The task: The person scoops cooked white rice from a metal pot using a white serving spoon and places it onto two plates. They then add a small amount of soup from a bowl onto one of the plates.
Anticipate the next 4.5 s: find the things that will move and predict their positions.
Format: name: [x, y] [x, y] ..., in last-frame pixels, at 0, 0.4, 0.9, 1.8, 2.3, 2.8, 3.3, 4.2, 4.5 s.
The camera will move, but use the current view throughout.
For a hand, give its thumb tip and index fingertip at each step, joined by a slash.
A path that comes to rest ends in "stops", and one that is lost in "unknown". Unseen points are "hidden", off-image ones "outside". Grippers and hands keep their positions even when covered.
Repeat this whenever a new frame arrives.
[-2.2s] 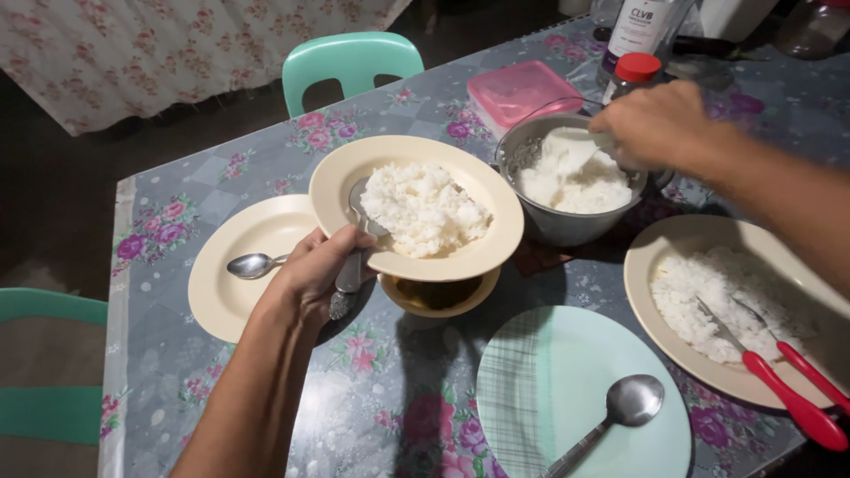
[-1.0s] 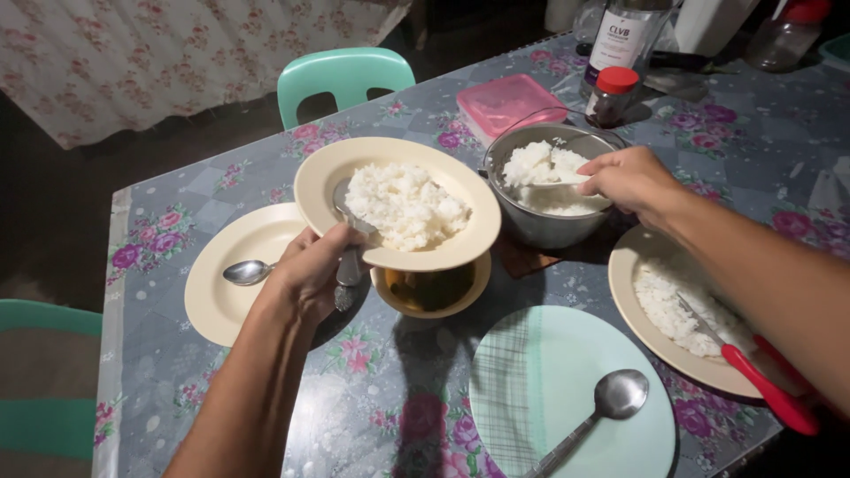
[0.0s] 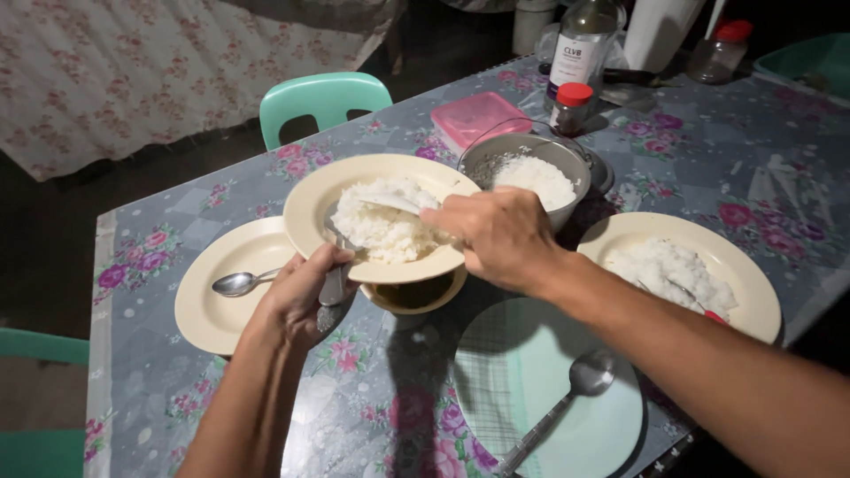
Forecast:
cream plate with rice: [382, 218] [379, 220] [380, 221] [419, 199] [386, 188] [374, 187] [354, 187] [363, 204] [359, 192]
white serving spoon: [409, 207] [447, 163] [546, 157] [548, 167] [564, 200] [585, 196] [559, 189] [512, 206] [516, 208]
metal spoon: [335, 260] [329, 258] [330, 257] [370, 229] [336, 228] [326, 230] [305, 228] [314, 240] [314, 238]
metal fork: [327, 316] [322, 315] [325, 312] [364, 277] [323, 273] [308, 273] [290, 274] [301, 293] [307, 289]
left hand: [347, 254]/[345, 246] [340, 253]/[338, 243] [340, 255]/[339, 249] [378, 218]/[381, 217] [348, 215]/[352, 212] [341, 220]/[341, 224] [312, 210]/[315, 211] [326, 235]/[320, 210] [328, 230]/[315, 189]
right hand: [458, 234]/[426, 220] [490, 188]/[470, 166] [574, 177]/[564, 159] [574, 192]/[563, 165] [590, 214]/[577, 194] [609, 213]/[599, 189] [583, 196]/[573, 188] [540, 211]/[528, 205] [539, 213]/[532, 202]

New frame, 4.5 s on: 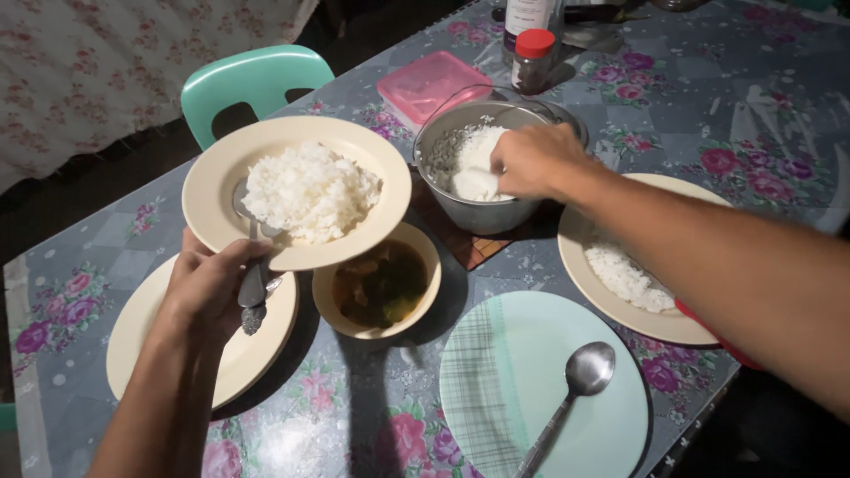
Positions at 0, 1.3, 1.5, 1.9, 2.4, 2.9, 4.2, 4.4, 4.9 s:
cream plate with rice: [296, 193] [352, 190] [409, 197] [504, 217] [542, 271] [541, 261] [541, 252] [523, 239] [515, 250]
white serving spoon: [482, 182] [482, 113] [506, 195] [608, 212] [648, 277] [649, 268] [620, 257] [683, 224] [653, 244]
metal spoon: [251, 255] [289, 255] [336, 248] [416, 282] [459, 339] [460, 321] [461, 294] [442, 290] [431, 294]
metal fork: [252, 316] [274, 321] [318, 330] [393, 344] [464, 362] [466, 343] [466, 340] [450, 327] [440, 332]
left hand: [265, 244]/[242, 196] [298, 247]/[281, 201] [347, 250]/[338, 204] [433, 274]/[433, 235] [436, 250]/[418, 230] [437, 252]/[435, 225] [428, 238]/[433, 213] [410, 233]/[414, 211] [403, 242]/[406, 215]
right hand: [508, 185]/[499, 173] [508, 127]/[500, 93] [514, 209]/[508, 197] [639, 215]/[620, 224] [686, 283]/[661, 279] [677, 266]/[657, 284] [685, 284]/[668, 276] [775, 258]/[754, 246] [722, 264]/[700, 247]

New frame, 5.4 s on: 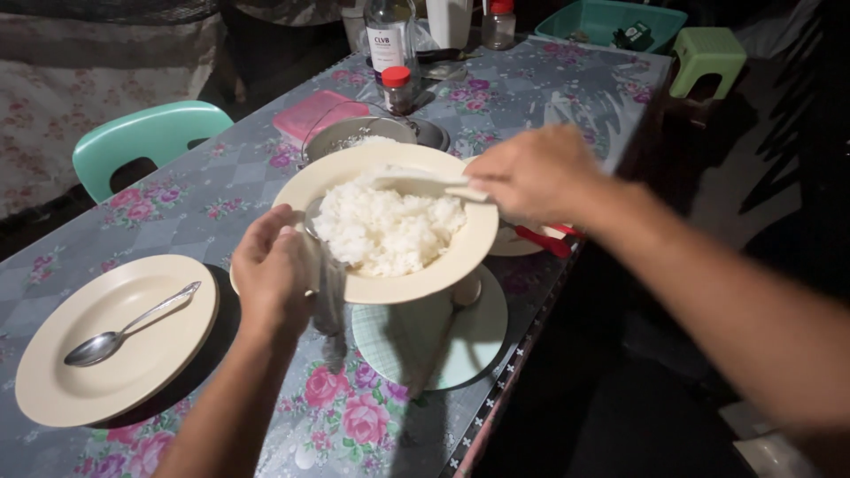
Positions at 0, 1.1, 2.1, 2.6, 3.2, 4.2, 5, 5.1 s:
cream plate with rice: [385, 223] [313, 269] [252, 308] [250, 268] [247, 246] [248, 244] [220, 441] [222, 475]
white serving spoon: [445, 189] [388, 252] [319, 243] [391, 140] [374, 166] [372, 166] [279, 375] [278, 406]
metal spoon: [323, 272] [269, 319] [215, 364] [221, 323] [225, 311] [226, 304] outside outside
metal fork: [336, 303] [288, 351] [242, 405] [251, 353] [253, 335] [256, 328] outside outside
left hand: [289, 232]/[289, 213] [211, 291]/[211, 268] [148, 339]/[148, 314] [157, 305]/[154, 284] [168, 292]/[161, 276] [167, 285]/[162, 270] outside/[117, 474] outside
right hand: [471, 184]/[469, 187] [435, 256]/[426, 251] [362, 252]/[358, 241] [425, 150]/[424, 145] [397, 151]/[393, 156] [390, 156]/[387, 156] [354, 358]/[309, 363] [350, 380]/[311, 392]

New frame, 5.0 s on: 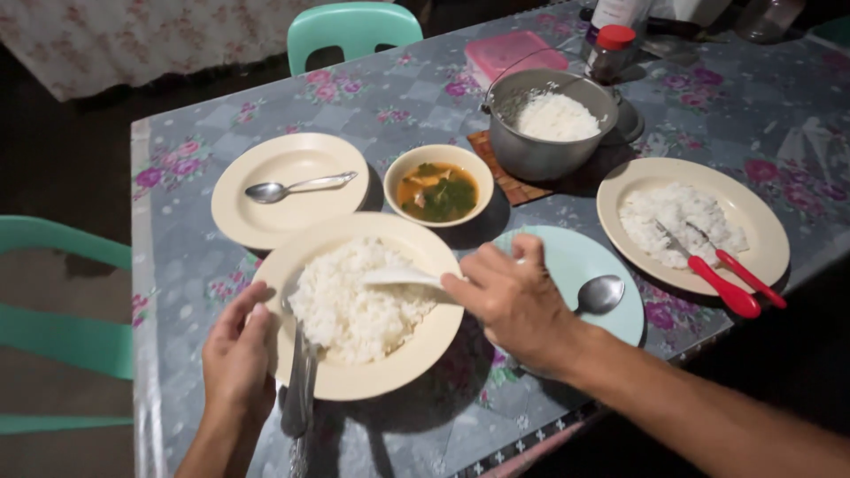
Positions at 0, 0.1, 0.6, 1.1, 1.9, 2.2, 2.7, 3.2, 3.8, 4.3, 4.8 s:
cream plate with rice: [359, 305] [353, 328] [370, 322] [376, 321] [369, 318] stops
white serving spoon: [418, 278] [408, 302] [421, 275] [417, 274] [434, 278] [431, 282] [435, 294] [442, 295] [439, 287] [442, 290] [438, 281]
metal spoon: [297, 352] [294, 374] [322, 370] [328, 366] [324, 342] [282, 314] [369, 313] [355, 310] [380, 306] [364, 287] [340, 285]
metal fork: [308, 396] [299, 429] [308, 451] [303, 465] outside stops
left hand: [264, 312]/[266, 291] [260, 334]/[263, 314] [281, 330]/[266, 317] [279, 324]/[267, 307] [319, 372]/[308, 384] [277, 354]/[271, 360] [347, 350]/[344, 354] [341, 358]/[338, 361] [361, 364]/[356, 366] [343, 340]/[339, 347] [324, 331]/[317, 331]
right hand: [486, 296]/[448, 281] [473, 313]/[438, 306] [492, 297]/[457, 276] [473, 286]/[446, 277] [476, 292]/[470, 274] [468, 297]/[465, 281] [462, 305]/[460, 287] [471, 311]/[467, 291] [466, 302]/[466, 283] stops

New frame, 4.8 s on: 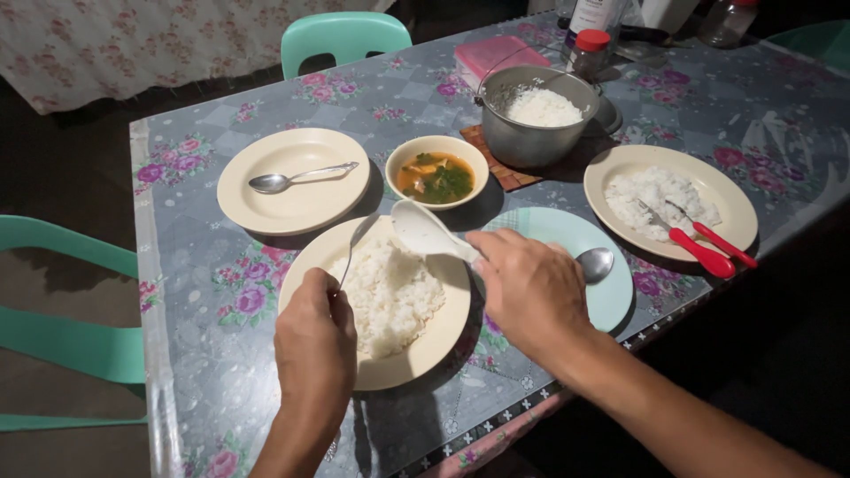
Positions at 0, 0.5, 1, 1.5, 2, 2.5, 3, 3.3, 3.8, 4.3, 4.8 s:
white serving spoon: [448, 242] [449, 230] [448, 240] [509, 168] [544, 63] [535, 41] [502, 16] [496, 18] [486, 18] [477, 24] [456, 45]
metal spoon: [348, 259] [359, 261] [305, 308] [299, 296] stops
metal pot lid: [606, 117] [606, 117] [606, 117] [606, 117] [606, 117] [606, 117] [606, 117] [571, 104] [584, 108] [627, 71] [556, 109]
left hand: [339, 295]/[332, 295] [347, 291]/[343, 290] [303, 333]/[293, 338] [396, 235]/[382, 216] [548, 101]/[554, 120] [535, 83]/[530, 103] [492, 58]/[487, 76] [487, 60]/[483, 76] [476, 65]/[476, 81] [468, 70]/[466, 89] [450, 90]/[451, 107]
right hand: [477, 264]/[472, 239] [514, 257]/[495, 243] [488, 261]/[488, 248] [533, 207]/[530, 204] [557, 120]/[550, 105] [595, 88]/[595, 78] [605, 100]/[602, 89] [583, 117]/[581, 98] [596, 98]/[597, 92] [629, 53]/[636, 34] [553, 94]/[555, 62]

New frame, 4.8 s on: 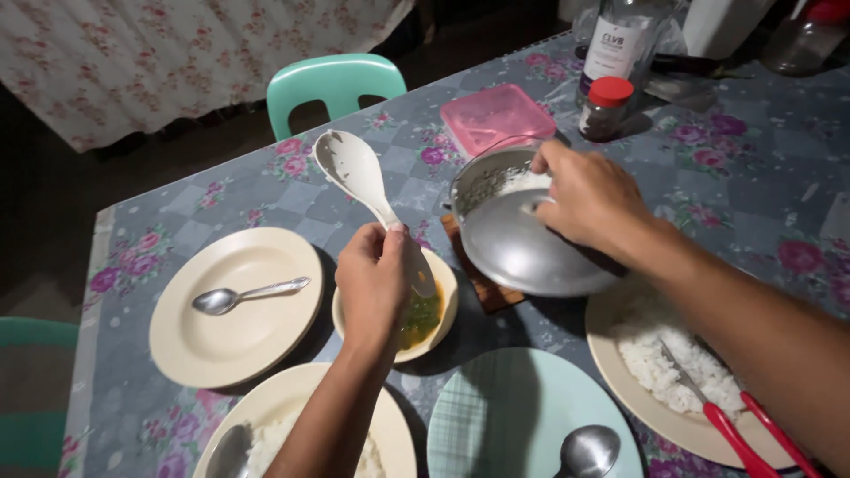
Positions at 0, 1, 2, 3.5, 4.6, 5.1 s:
white serving spoon: [379, 204] [349, 253] [415, 233] [555, 170] stops
metal spoon: [230, 455] [230, 455] [230, 455] outside [250, 457] [310, 462]
metal pot lid: [542, 239] [514, 202] [527, 192] stops
left hand: [396, 225]/[403, 238] [372, 272]/[381, 268] [429, 257]/[431, 260] [223, 430]/[219, 412] outside outside
right hand: [542, 210]/[545, 169] [525, 183]/[523, 158] [441, 224]/[449, 234] [421, 333]/[405, 326] outside outside

